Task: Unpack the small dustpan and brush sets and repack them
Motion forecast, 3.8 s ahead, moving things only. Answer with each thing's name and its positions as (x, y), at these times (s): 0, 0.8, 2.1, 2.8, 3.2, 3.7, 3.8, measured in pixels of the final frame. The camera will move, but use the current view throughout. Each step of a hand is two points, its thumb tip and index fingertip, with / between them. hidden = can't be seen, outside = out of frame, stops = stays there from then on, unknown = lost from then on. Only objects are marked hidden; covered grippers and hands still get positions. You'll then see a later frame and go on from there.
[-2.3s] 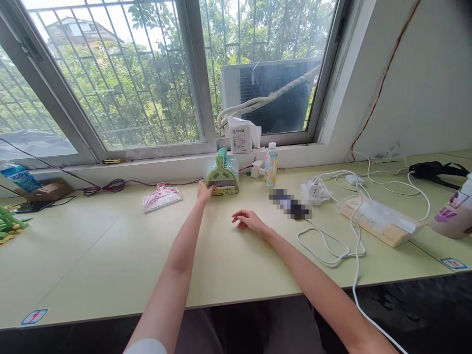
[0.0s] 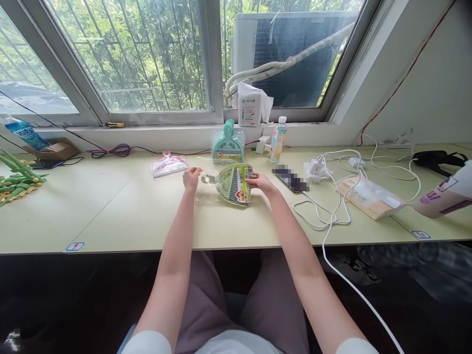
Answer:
light green dustpan: (232, 187) (227, 171) (219, 178) (223, 183) (230, 185) (250, 190) (250, 190)
light green brush with grey bristles: (232, 185) (225, 173) (263, 177) (259, 195) (265, 188) (250, 186) (249, 186)
clear plastic bag: (212, 183) (169, 175) stops
yellow-green label card: (243, 186) (240, 187) (303, 171) stops
left hand: (199, 169)/(202, 171) (214, 169)/(218, 170) (210, 170)/(212, 179) (206, 178)/(206, 180) (214, 179)/(212, 182) (229, 186)/(234, 180) (228, 186)/(234, 182)
right hand: (244, 180)/(244, 176) (240, 181)/(240, 186) (265, 163)/(259, 169) (255, 183)/(261, 184) (261, 177)/(263, 177) (243, 184)/(244, 184) (243, 184)/(243, 184)

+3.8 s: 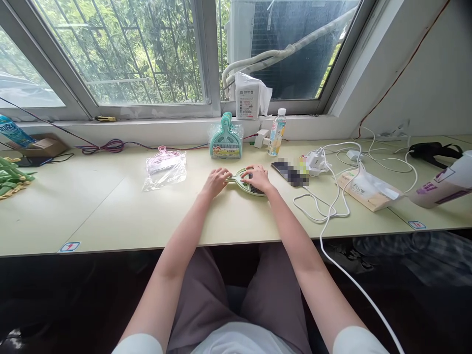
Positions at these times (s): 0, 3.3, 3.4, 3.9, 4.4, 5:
light green dustpan: (249, 185) (231, 170) (230, 169) (229, 163) (230, 164) (233, 165)
light green brush with grey bristles: (249, 181) (231, 171) (231, 171) (229, 163) stops
yellow-green label card: (304, 163) (235, 178) (235, 176) (236, 168) stops
left hand: (227, 181)/(232, 177) (231, 177)/(227, 166) (230, 176)/(225, 164) (225, 170)/(219, 158) (226, 174)/(220, 160) (191, 174)/(189, 168)
right hand: (242, 179)/(242, 179) (245, 169)/(242, 167) (246, 168)/(247, 161) (233, 174)/(237, 170) (236, 173)/(238, 171) (240, 173)/(243, 169)

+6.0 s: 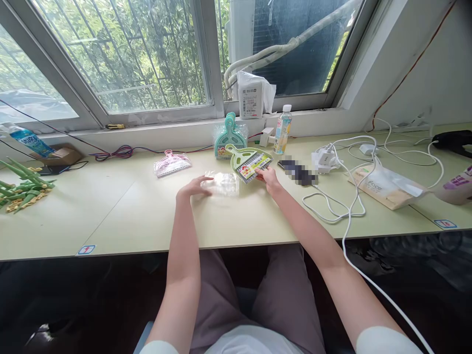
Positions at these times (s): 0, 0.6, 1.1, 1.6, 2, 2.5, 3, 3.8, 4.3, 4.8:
light green dustpan: (249, 163) (232, 179) (240, 174) (241, 167) (238, 167) (238, 162) (245, 155) (245, 158) (238, 170) (240, 172)
light green brush with grey bristles: (248, 161) (231, 176) (239, 172) (241, 166) (238, 166) (238, 161) (245, 157) (245, 159) (238, 169) (240, 170)
clear plastic bag: (222, 185) (206, 177) (209, 169) (219, 157) (225, 148) (232, 145) (237, 145) (239, 150) (230, 163) (232, 167)
yellow-green label card: (254, 165) (241, 177) (246, 174) (247, 169) (242, 169) (245, 167) (258, 160) (253, 164) (245, 173) (247, 174)
left hand: (212, 188)/(211, 180) (197, 178)/(197, 177) (205, 173)/(206, 171) (218, 169)/(218, 165) (229, 169)/(227, 164) (228, 164)/(231, 161) (240, 170)/(247, 168) (247, 176)/(222, 158) (237, 175)/(238, 174) (243, 179)/(243, 180)
right hand: (255, 169)/(259, 167) (244, 178)/(243, 172) (249, 176)/(250, 170) (248, 172)/(251, 168) (244, 171)/(249, 164) (246, 168)/(248, 167) (250, 166)/(254, 165) (252, 164)/(257, 159) (241, 173)/(247, 165) (242, 174)/(247, 168)

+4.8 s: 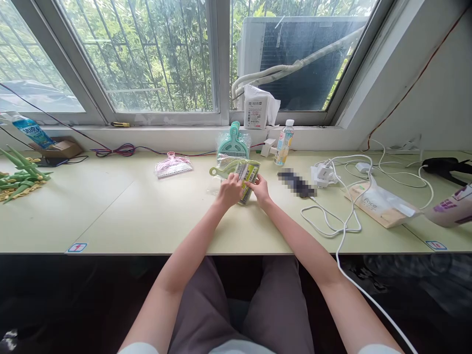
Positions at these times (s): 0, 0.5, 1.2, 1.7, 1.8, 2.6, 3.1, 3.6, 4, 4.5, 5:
light green dustpan: (242, 179) (243, 179) (252, 169) (250, 164) (247, 168) (235, 170) (237, 175) (236, 177) (240, 174) (248, 166) (239, 169)
light green brush with grey bristles: (242, 177) (243, 177) (252, 168) (250, 165) (246, 168) (235, 169) (237, 174) (236, 176) (240, 174) (248, 167) (239, 171)
clear plastic bag: (235, 174) (235, 174) (246, 164) (247, 161) (245, 165) (234, 172) (236, 176) (236, 178) (240, 175) (248, 167) (239, 170)
yellow-green label card: (249, 182) (250, 182) (258, 173) (255, 172) (252, 174) (238, 174) (239, 178) (238, 180) (242, 180) (248, 174) (240, 179)
left hand: (244, 187)/(244, 187) (246, 187)/(249, 179) (251, 183)/(242, 164) (252, 182)/(252, 176) (247, 178)/(245, 174) (228, 179)/(229, 175) (225, 182)/(227, 179) (224, 182)/(227, 178) (233, 185)/(233, 186) (232, 177)/(225, 165) (227, 179)/(224, 176)
right hand: (243, 182)/(249, 176) (247, 181)/(252, 175) (256, 174)/(261, 171) (257, 174)/(261, 170) (254, 175)/(259, 172) (262, 173)/(261, 170) (263, 178)/(258, 172) (255, 176)/(258, 177) (258, 175)/(260, 176) (261, 177)/(265, 172) (252, 180)/(256, 173)

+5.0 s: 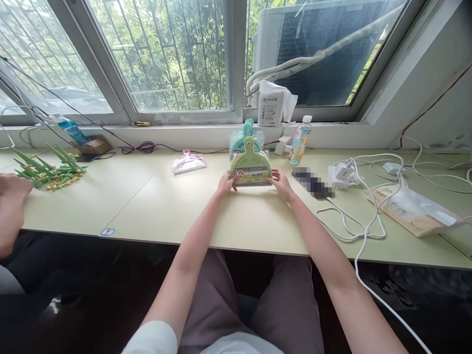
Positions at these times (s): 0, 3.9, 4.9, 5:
light green dustpan: (251, 167) (189, 163) stops
light green brush with grey bristles: (251, 169) (189, 163) stops
clear plastic bag: (251, 168) (189, 163) stops
yellow-green label card: (251, 177) (190, 167) stops
left hand: (239, 176)/(236, 174) (202, 177)/(192, 168) (204, 175)/(199, 166) (207, 174)/(205, 166)

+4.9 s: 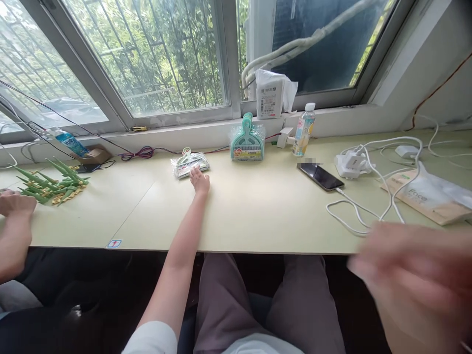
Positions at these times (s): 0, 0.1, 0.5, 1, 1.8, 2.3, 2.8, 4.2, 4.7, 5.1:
teal dustpan and brush set: (247, 144) (247, 144) (247, 144) (244, 149) (251, 167) (253, 166) (257, 171) (244, 178) (253, 183) (255, 184)
clear plastic bag: (247, 143) (247, 143) (247, 143) (244, 148) (251, 165) (255, 165) (259, 171) (187, 180) stops
yellow-green label card: (247, 154) (247, 154) (247, 154) (244, 159) (253, 176) (259, 174) (262, 178) (279, 170) (335, 164) (335, 164)
left hand: (206, 176)/(200, 167) (209, 175)/(206, 166) (215, 177)/(219, 171) (216, 176)/(221, 171) (246, 174)/(246, 172) (237, 169)/(245, 170) (240, 173)/(244, 172) (233, 169)/(235, 174) (242, 173)/(242, 178) (244, 175)/(243, 180)

